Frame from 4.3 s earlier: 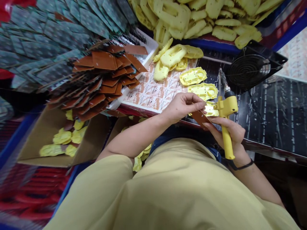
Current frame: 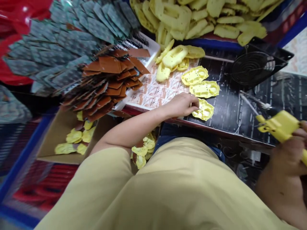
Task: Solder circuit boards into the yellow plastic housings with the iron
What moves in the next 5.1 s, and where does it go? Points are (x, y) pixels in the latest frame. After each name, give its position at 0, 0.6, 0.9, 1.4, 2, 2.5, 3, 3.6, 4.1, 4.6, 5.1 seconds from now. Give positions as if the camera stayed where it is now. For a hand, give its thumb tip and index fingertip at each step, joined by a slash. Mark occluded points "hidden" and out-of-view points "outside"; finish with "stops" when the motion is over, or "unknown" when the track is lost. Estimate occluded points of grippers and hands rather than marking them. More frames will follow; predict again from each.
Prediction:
yellow soldering iron: hidden (233, 139) (228, 137) (231, 137) (240, 133) (234, 129) (242, 124) (218, 81) (223, 85) (233, 82) (237, 88)
brown and green circuit board: (138, 52) (138, 52) (138, 52) (138, 52) (138, 52) (138, 52) (138, 52) (138, 52) (161, 62) (189, 73) (208, 98)
left hand: (193, 108)/(196, 109) (191, 109)/(193, 110) (192, 108)/(193, 110) (192, 109)/(194, 110) (193, 108)/(193, 109) (192, 106)/(194, 108) (193, 107)/(194, 109) (196, 118)/(200, 100) unknown

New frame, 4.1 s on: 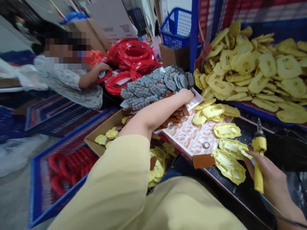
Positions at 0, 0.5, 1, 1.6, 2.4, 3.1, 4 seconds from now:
yellow soldering iron: (259, 153) (273, 158) (278, 171) (285, 177) (276, 170) (286, 204) (293, 201)
brown and green circuit board: (202, 112) (224, 129) (241, 163) (246, 164) (207, 150) hidden hidden
right hand: (243, 158)/(242, 152) (243, 159)/(247, 148) (247, 167)/(254, 169) (249, 168)/(258, 171) (253, 169)/(252, 163) (268, 198)/(279, 205) (277, 198)/(288, 189)

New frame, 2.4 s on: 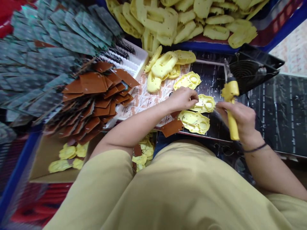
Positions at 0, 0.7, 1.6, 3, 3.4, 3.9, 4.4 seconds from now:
yellow soldering iron: (231, 102) (239, 124) (243, 120) (237, 129) (232, 129) (240, 126) (228, 106)
left hand: (193, 102)/(197, 102) (195, 104)/(196, 105) (195, 103)/(195, 106) (198, 101)/(197, 105) (197, 101)/(197, 104) (198, 101)/(198, 102) (189, 94)/(190, 87)
right hand: (215, 111)/(213, 106) (228, 127)/(235, 128) (233, 123)/(240, 113) (228, 129)/(235, 123) (223, 131)/(228, 132) (228, 131)/(239, 122) (215, 112)/(213, 105)

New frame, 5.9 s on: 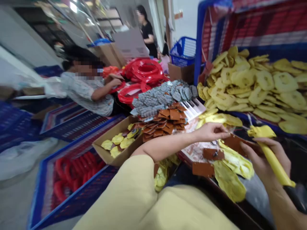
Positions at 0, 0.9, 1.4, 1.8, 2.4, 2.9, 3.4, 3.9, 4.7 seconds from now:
yellow soldering iron: (266, 144) (271, 168) (246, 143) (293, 180) (278, 189) (275, 186) (284, 190) (276, 186) (285, 189)
brown and green circuit board: (238, 144) (240, 158) (207, 146) hidden hidden hidden hidden hidden (210, 149)
left hand: (234, 137)/(222, 135) (240, 137)/(237, 140) (226, 142)/(228, 143) (231, 147)/(233, 148) (231, 147)/(232, 148) (231, 147)/(232, 148) (231, 146)/(231, 148) (231, 146)/(231, 148) (232, 145)/(234, 146)
right hand: (238, 145)/(251, 142) (243, 167)/(251, 167) (236, 145)/(235, 141) (268, 181)/(273, 166) (264, 186)/(270, 189) (264, 185)/(268, 188) (270, 185)/(277, 176) (263, 184)/(270, 188) (273, 184)/(279, 182)

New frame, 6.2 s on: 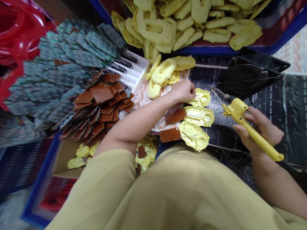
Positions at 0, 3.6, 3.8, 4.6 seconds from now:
yellow soldering iron: (244, 118) (239, 111) (209, 96) (253, 128)
yellow plastic housing: (164, 72) (164, 72) (191, 99) (218, 123)
yellow plastic housing: (154, 88) (163, 91) (165, 93) (163, 112)
left hand: (190, 96)/(193, 96) (157, 86)/(162, 79) (158, 86)/(163, 82) (193, 119)/(196, 109)
right hand: (228, 124)/(244, 109) (218, 119)/(220, 116) (202, 108)/(199, 106) (237, 129)/(235, 127)

